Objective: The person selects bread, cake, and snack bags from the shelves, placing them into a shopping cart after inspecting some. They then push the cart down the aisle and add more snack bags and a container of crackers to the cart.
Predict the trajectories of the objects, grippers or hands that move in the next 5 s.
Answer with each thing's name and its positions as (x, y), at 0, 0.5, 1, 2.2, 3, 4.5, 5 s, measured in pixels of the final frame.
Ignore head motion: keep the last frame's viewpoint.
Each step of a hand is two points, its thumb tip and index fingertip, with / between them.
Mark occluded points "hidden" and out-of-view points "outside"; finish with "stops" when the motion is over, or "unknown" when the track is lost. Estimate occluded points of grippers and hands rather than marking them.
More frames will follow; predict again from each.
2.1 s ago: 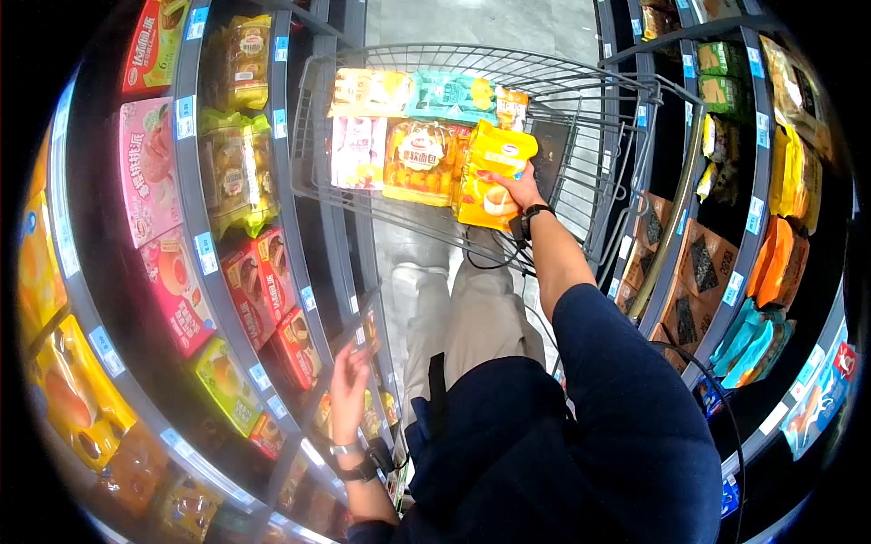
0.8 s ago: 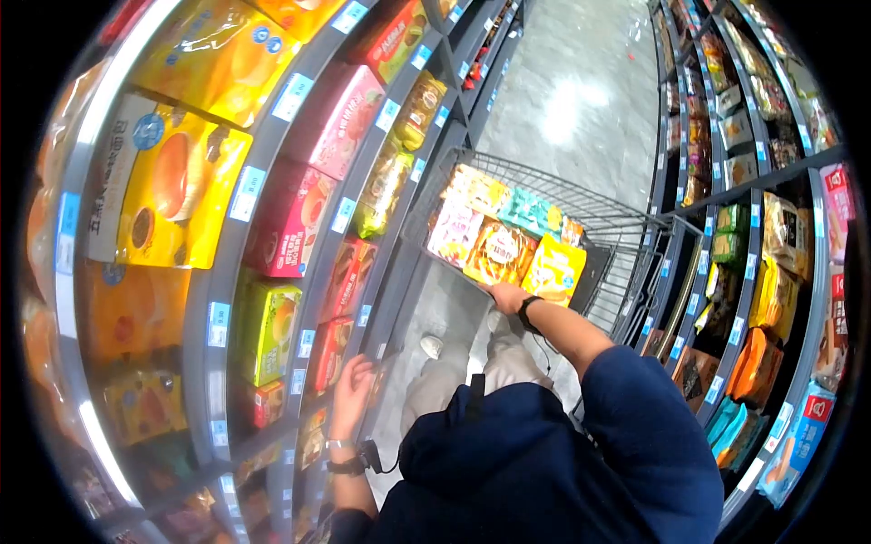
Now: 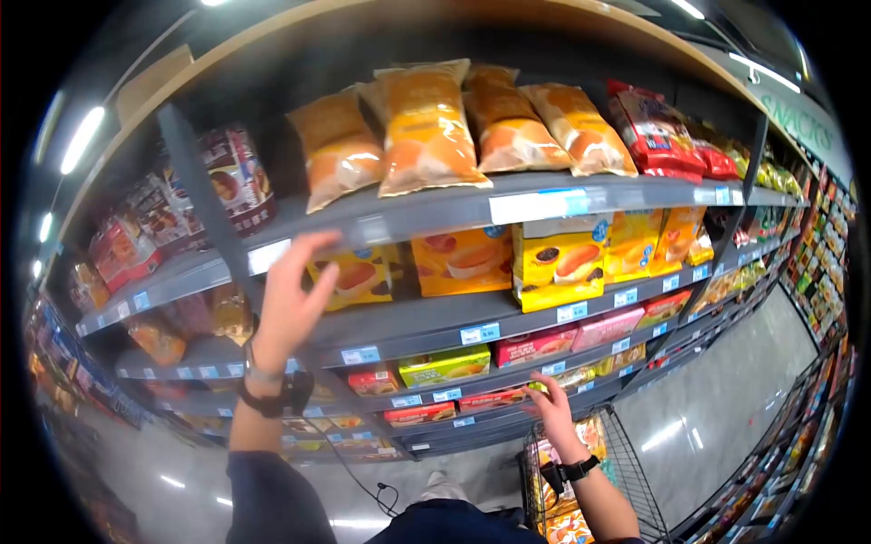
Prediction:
orange and cream bread bag: (426, 129) (418, 126) (419, 118) (655, 384) (571, 493) stops
orange and cream bread bag: (336, 146) (329, 144) (330, 132) (540, 407) (522, 427) (556, 408) (551, 430)
left hand: (332, 266)/(335, 234) (335, 156)/(286, 142) (333, 166)/(309, 131) (517, 428)/(509, 404) (497, 439)/(496, 422) (536, 442)/(534, 415) (519, 439)/(528, 429)
right hand: (533, 388)/(533, 372) (430, 111)/(468, 99) (423, 119)/(439, 113) (662, 398)/(660, 378) (577, 503)/(587, 507) (555, 426)/(553, 407) (554, 437)/(540, 416)

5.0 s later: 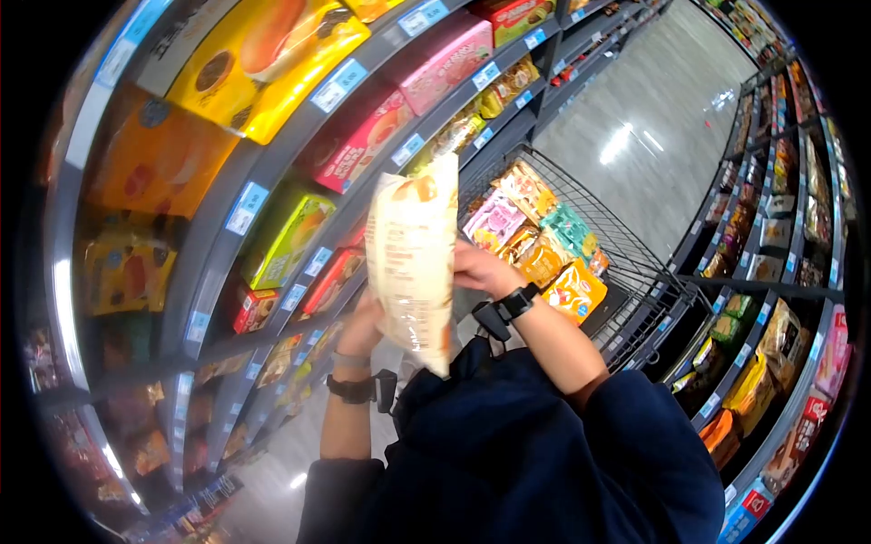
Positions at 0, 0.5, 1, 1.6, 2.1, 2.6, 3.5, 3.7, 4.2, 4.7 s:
wire shopping cart: (572, 265) (572, 265) (572, 265) (572, 265) (572, 265) (567, 252) (570, 267) (570, 268) (583, 245) (613, 226)
orange and cream bread bag: (414, 258) (499, 222) (508, 243) (526, 228) stops
left hand: (385, 291)/(398, 262) (349, 286)/(383, 291) (337, 320)/(364, 319) (372, 317)/(382, 313) (347, 326)/(347, 314) (310, 344)/(304, 329) (311, 332)/(314, 315) (306, 326)/(307, 312) (259, 295)/(256, 272) (224, 120)/(205, 114)
right hand: (433, 258)/(406, 234) (513, 209)/(514, 210) (509, 237)/(516, 238) (326, 375)/(328, 364) (277, 349)/(281, 338) (476, 273)/(485, 262) (535, 313)/(535, 315) (539, 308)/(540, 309) (558, 293)/(560, 293) (448, 103)/(441, 82)

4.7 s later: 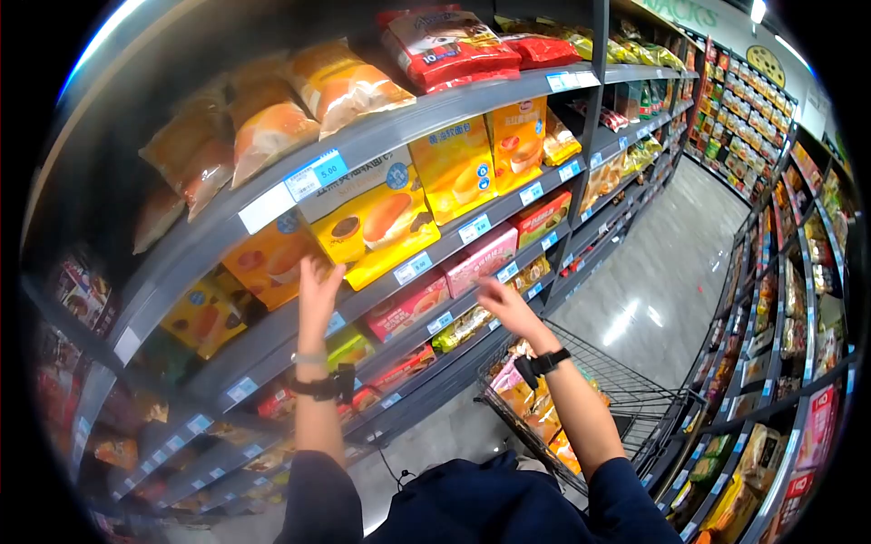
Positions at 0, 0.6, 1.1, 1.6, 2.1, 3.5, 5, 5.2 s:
yellow and white soft bread bag: (370, 220) (381, 244) (458, 271) (564, 300) (614, 391) hidden (623, 360) (623, 360)
yellow butter bread bag: (453, 169) (453, 169) (453, 169) (453, 169) (453, 169) (455, 170) (571, 277) (583, 308)
left hand: (340, 262)/(324, 247) (341, 270)/(332, 250) (422, 315)/(405, 289) (486, 319)/(476, 308) (498, 329)/(489, 319) (428, 220)/(415, 207) (514, 312)/(498, 294) (510, 332)/(502, 326)
right hand: (479, 298)/(477, 281) (427, 238)/(428, 224) (492, 278)/(484, 257) (568, 312)/(568, 308) (614, 402)/(608, 405) (481, 177)/(490, 159) (548, 311)/(537, 298) (559, 344)/(551, 337)

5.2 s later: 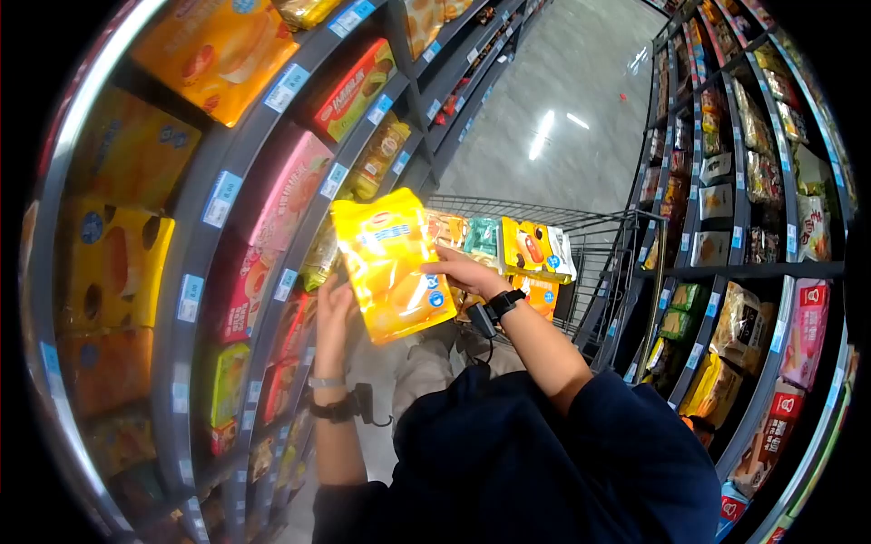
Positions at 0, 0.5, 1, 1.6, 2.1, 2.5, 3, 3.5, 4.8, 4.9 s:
wire shopping cart: (538, 272) (538, 272) (538, 272) (538, 272) (510, 262) (532, 238) (522, 233) stops
yellow butter bread bag: (393, 265) (453, 239) (440, 221) (415, 232) stops
dark pink pie box: (248, 292) (248, 292) (248, 292) (248, 292) (248, 292) (248, 292) (248, 292) (241, 295) (468, 192) (479, 196)
left hand: (345, 286)/(340, 272) (340, 324)/(335, 313) (331, 377)/(321, 359) (315, 378)/(308, 364) (291, 370)/(276, 351) (279, 376)/(274, 362) (216, 348)/(208, 339) (234, 330)/(222, 315) (313, 296)/(309, 278) (314, 295)/(311, 279)
right hand: (422, 263)/(415, 249) (459, 251)/(454, 252) (450, 231)/(438, 243) (414, 326)/(413, 303) (443, 296)/(443, 287) (488, 279)/(491, 257) (472, 281)/(479, 247) (371, 291)/(366, 262) (501, 206)/(501, 206) (504, 197)/(510, 192)

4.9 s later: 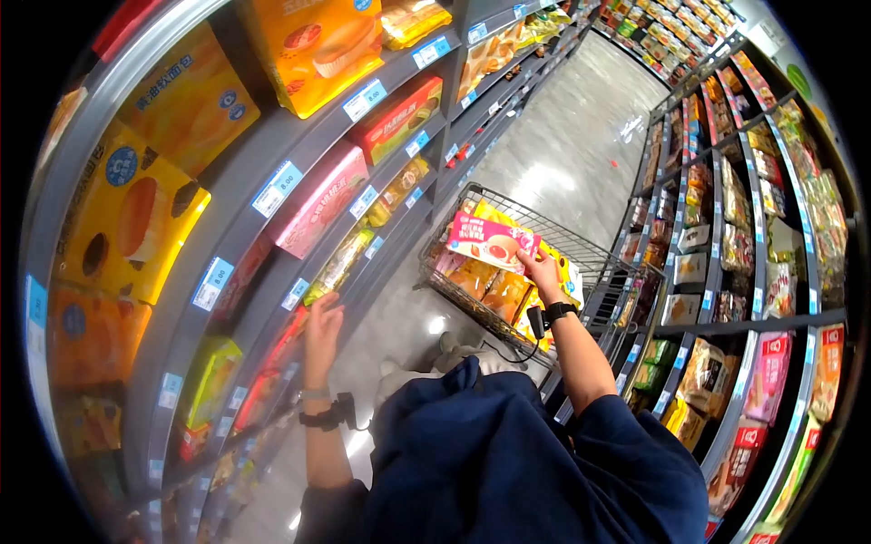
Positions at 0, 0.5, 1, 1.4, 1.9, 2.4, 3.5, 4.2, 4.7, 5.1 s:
dark pink pie box: (491, 242) (457, 240) (452, 240) (444, 241) stops
lime green pie box: (210, 382) (210, 382) (210, 382) (210, 382) (217, 379) (246, 365) (481, 252) (474, 261) stops
left hand: (338, 308)/(334, 292) (336, 377)/(325, 365) (317, 422)/(305, 413) (226, 441)/(216, 436) (217, 421)/(197, 417) (241, 412)/(216, 401) (361, 343)/(348, 326) (340, 382)/(327, 367) (213, 444)/(197, 439) (194, 439)/(175, 444)
right hand: (519, 247)/(522, 243) (477, 219)/(477, 205) (469, 215)/(472, 199) (340, 281)/(331, 280) (232, 355)/(215, 335) (267, 353)/(248, 314) (497, 239)/(502, 229) (497, 234)/(511, 227) (303, 287)/(300, 289) (211, 417)/(199, 399)

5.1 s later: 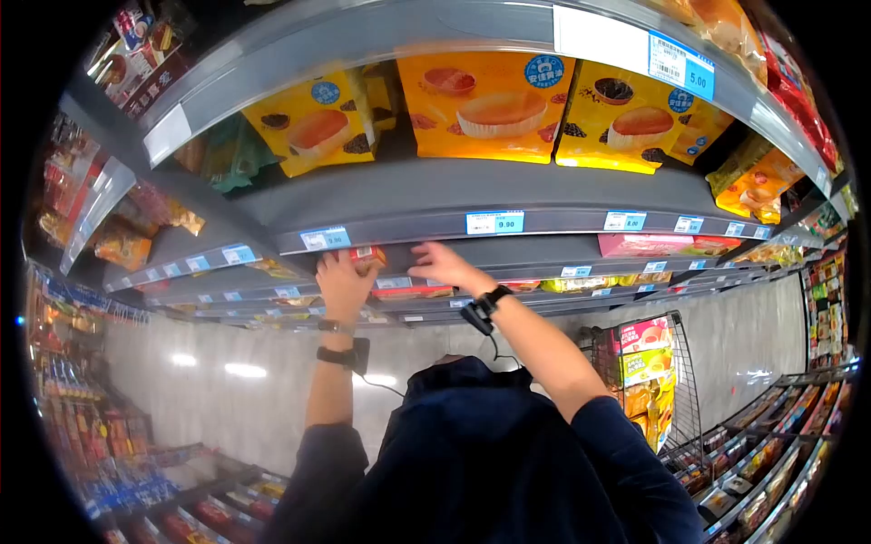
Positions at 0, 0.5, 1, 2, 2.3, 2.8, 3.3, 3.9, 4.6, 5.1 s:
small red snack box: (362, 258) (405, 269) (614, 334) (665, 341) (673, 336) stops
light pink peach pie box: (645, 246) (645, 246) (645, 246) (645, 246) (645, 246) (645, 246) (637, 242) (640, 288) (681, 393) (672, 379)
left hand: (373, 262)/(345, 243) (401, 282)/(387, 251) (588, 322)/(591, 305) (564, 370)/(560, 355) (577, 353)/(573, 338) (475, 258)/(471, 243) (583, 262)/(583, 224) (622, 281)/(634, 241) (636, 373)/(645, 344) (578, 388)/(574, 365)
right hand: (412, 267)/(412, 243) (439, 276)/(439, 241) (644, 339)/(630, 337) (672, 345)/(669, 351) (678, 342)/(686, 349) (649, 288)/(652, 279) (685, 240)/(680, 235) (671, 329)/(680, 319) (689, 421)/(684, 420) (676, 405)/(673, 402)

